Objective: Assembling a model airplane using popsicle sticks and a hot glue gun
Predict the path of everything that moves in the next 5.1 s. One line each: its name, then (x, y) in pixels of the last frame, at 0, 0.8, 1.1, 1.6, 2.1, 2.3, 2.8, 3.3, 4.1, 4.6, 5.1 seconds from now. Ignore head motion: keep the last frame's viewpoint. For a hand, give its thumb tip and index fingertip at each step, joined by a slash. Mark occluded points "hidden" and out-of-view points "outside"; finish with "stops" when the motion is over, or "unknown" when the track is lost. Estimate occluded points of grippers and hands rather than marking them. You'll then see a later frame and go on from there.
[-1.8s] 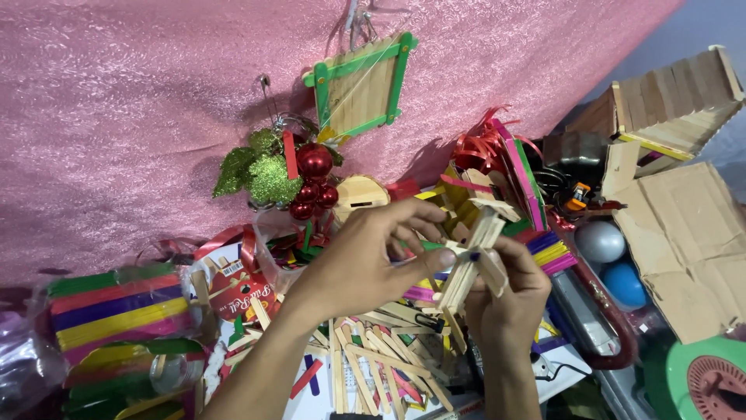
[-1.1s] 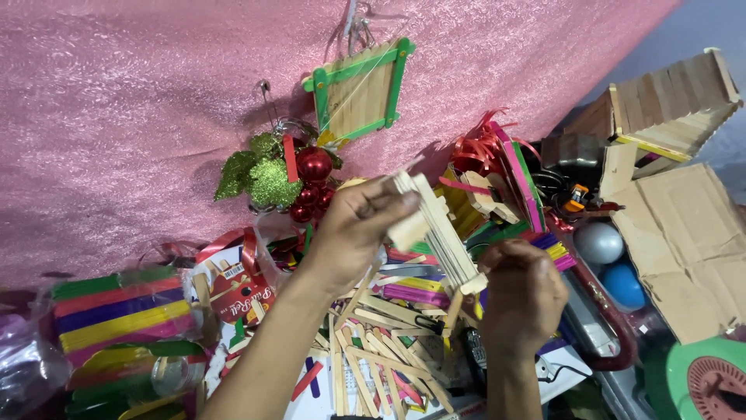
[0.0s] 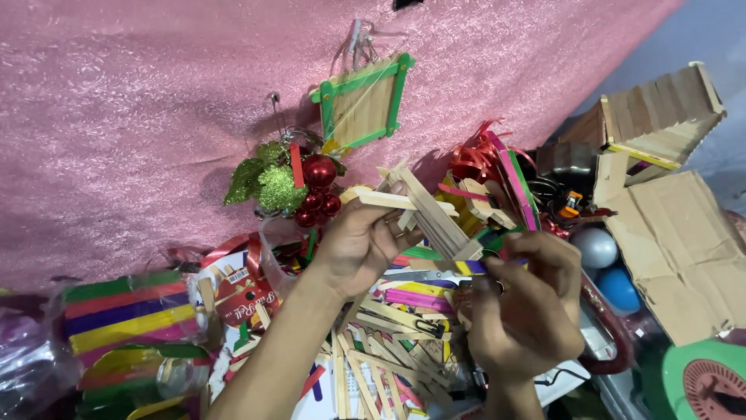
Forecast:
popsicle stick model airplane: (434, 218) (437, 204) (442, 204) (443, 210) (446, 251) (454, 263) (456, 256) (455, 256) (445, 245) (450, 237) (451, 232)
left hand: (397, 206)/(407, 195) (402, 198)/(392, 209) (413, 211)/(393, 206) (421, 215)/(408, 203) (428, 260)/(447, 240) (425, 266)/(449, 252) (433, 262)/(447, 250) (430, 263)/(448, 249) (438, 248)/(441, 228) (440, 242)/(440, 218) (457, 249)/(451, 218)
right hand: (486, 271)/(494, 258) (514, 263)/(521, 248) (508, 249)/(525, 231) (526, 249)/(532, 230) (481, 260)/(487, 243) (475, 266)/(474, 254) (490, 293)/(496, 256) (489, 286)/(502, 246) (450, 266)/(458, 256) (455, 257)/(465, 254) (454, 250)/(467, 250)

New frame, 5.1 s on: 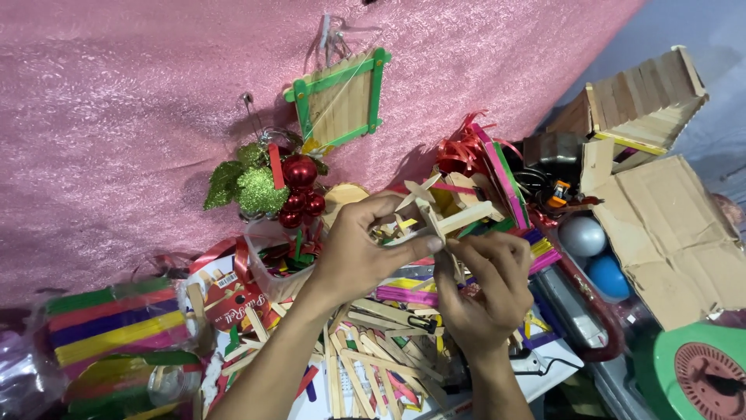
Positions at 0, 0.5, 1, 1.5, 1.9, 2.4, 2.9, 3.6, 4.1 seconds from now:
popsicle stick model airplane: (435, 228) (413, 230) (402, 231) (409, 231) (410, 210) (419, 207) (455, 200) (376, 235) (492, 128)
left hand: (440, 244)/(434, 213) (417, 232)/(411, 216) (390, 213)/(385, 220) (398, 213)/(400, 204) (392, 195)/(387, 194) (409, 194)/(404, 199) (359, 186)/(419, 194) (312, 200)/(385, 168) (313, 197)/(386, 173)
right hand: (439, 245)/(451, 245) (487, 272)/(475, 254) (543, 270)/(514, 242) (517, 251)/(469, 225) (500, 247)/(463, 214) (449, 240)/(461, 207) (465, 227)/(456, 222) (404, 234)/(395, 206) (480, 180)/(483, 148)

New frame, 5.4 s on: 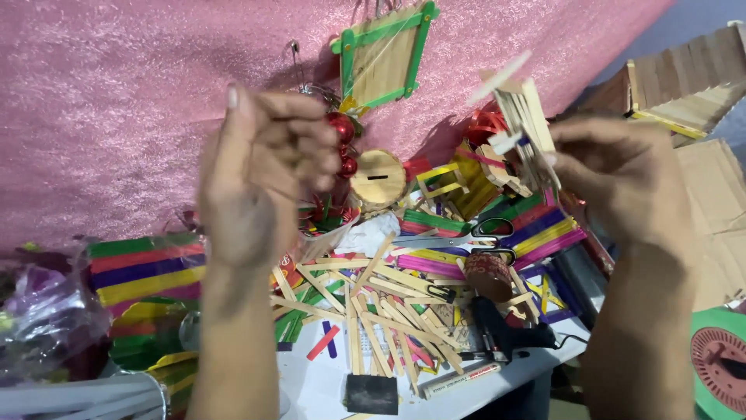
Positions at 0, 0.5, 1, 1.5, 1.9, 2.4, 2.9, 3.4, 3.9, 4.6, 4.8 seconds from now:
popsicle stick model airplane: (525, 128) (416, 176) (396, 189) (426, 198) (527, 142) (415, 132) (426, 171) (436, 205) (434, 213) (441, 228) (445, 241)
small black sandpaper piece: (372, 394) (372, 394) (372, 394) (372, 394) (372, 394) (372, 394) (444, 333) (576, 219) (543, 187) (557, 224) (554, 220)
left hand: (245, 98)/(319, 110) (342, 134)/(442, 115) (382, 180)/(286, 145) (282, 198)/(335, 88) (510, 200)/(507, 150) (408, 158)/(408, 131) (425, 198)/(408, 107) (425, 216)/(448, 192) (426, 225)/(459, 190) (446, 241)/(479, 221) (449, 246)/(480, 234)
right hand: (538, 164)/(536, 137) (446, 175)/(425, 152) (436, 164)/(404, 131) (432, 156)/(419, 156) (489, 197)/(488, 164) (398, 370)/(397, 344) (405, 410)/(400, 402) (579, 244)/(585, 229) (550, 218)/(539, 187) (568, 248)/(525, 236) (571, 254)/(519, 238)

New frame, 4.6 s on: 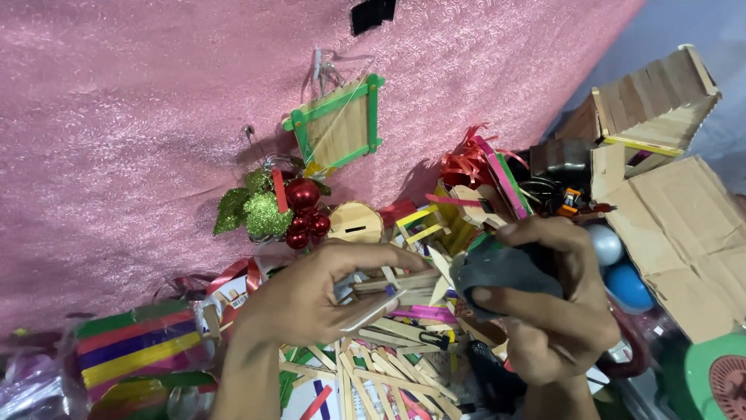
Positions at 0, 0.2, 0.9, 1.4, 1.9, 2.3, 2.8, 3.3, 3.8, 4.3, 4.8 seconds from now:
popsicle stick model airplane: (396, 287) (402, 300) (403, 309) (401, 316) (407, 323) (412, 261) (415, 253) (414, 248) (416, 256) (416, 263) (420, 265)
small black sandpaper piece: (504, 278) (499, 274) (504, 300) (494, 298) (489, 292) (537, 215) (461, 236) (453, 270) (458, 273) (467, 250) (468, 250)
left hand: (402, 300)/(434, 277) (406, 305)/(437, 289) (403, 315)/(435, 298) (398, 333)/(430, 301) (400, 341)/(434, 309) (402, 302)/(428, 265) (414, 268)/(423, 212) (411, 272)/(424, 222) (411, 275)/(423, 226) (411, 281)/(423, 230) (413, 291)/(427, 236)
right hand: (514, 303)/(478, 290) (516, 311)/(472, 292) (516, 329)/(474, 325) (505, 328)/(468, 333) (505, 326)/(465, 328) (546, 240)/(542, 219) (466, 242)/(453, 234) (465, 278)/(437, 268) (469, 289)/(442, 272) (474, 277)/(448, 258) (484, 271)/(457, 252)

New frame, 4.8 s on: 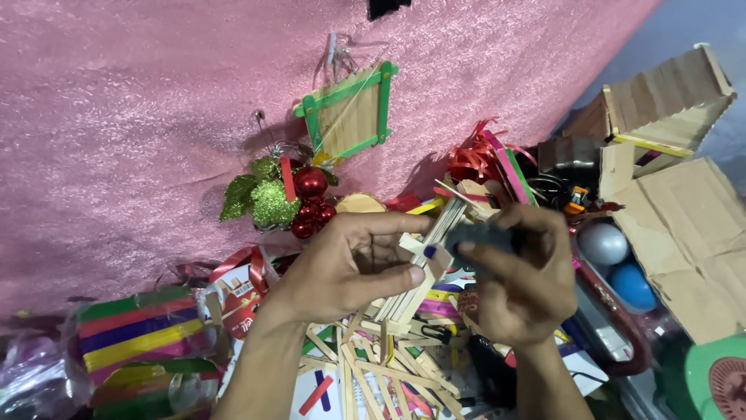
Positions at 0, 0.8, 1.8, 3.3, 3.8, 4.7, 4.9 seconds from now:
popsicle stick model airplane: (428, 259) (431, 258) (410, 223) (425, 232) (436, 259) (443, 255) (441, 255)
small black sandpaper piece: (478, 245) (477, 241) (439, 278) (457, 271) (485, 246) (495, 235) (491, 239)
left hand: (420, 285)/(435, 230) (420, 278)/(435, 224) (412, 245)/(414, 185) (419, 255)/(427, 199) (426, 275)/(442, 227) stops
right hand: (494, 266)/(466, 247) (496, 255)/(470, 239) (451, 296)/(424, 279) (464, 294)/(445, 275) (498, 265)/(473, 246) (502, 244)/(480, 237) (489, 249)/(476, 238)

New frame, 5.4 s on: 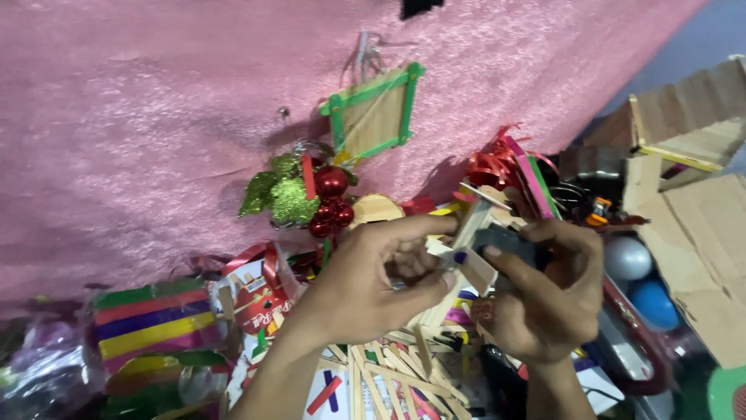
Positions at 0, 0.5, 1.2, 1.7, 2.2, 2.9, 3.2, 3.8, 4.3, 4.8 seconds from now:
popsicle stick model airplane: (462, 254) (452, 253) (418, 217) (455, 240) (461, 237) (446, 241) (446, 230) stops
small black sandpaper piece: (504, 252) (500, 262) (524, 226) (506, 227) (506, 257) (482, 262) (468, 262) (462, 267) (475, 267) (477, 274)
left hand: (449, 281)/(466, 228) (447, 276)/(461, 221) (409, 228)/(426, 233) (442, 261)/(459, 205) (451, 248)/(454, 219) (451, 275)/(453, 237) (420, 240)/(441, 238) (395, 269)/(430, 245) (392, 264)/(433, 243) (392, 267)/(436, 242)
right hand: (512, 281)/(493, 256) (499, 297)/(483, 274) (540, 249)/(534, 230) (520, 246)/(514, 221) (492, 261)/(500, 247) (483, 248)/(487, 256) (489, 264)/(474, 257) (462, 277)/(466, 259) (493, 267)/(472, 257) (473, 270)/(469, 263)

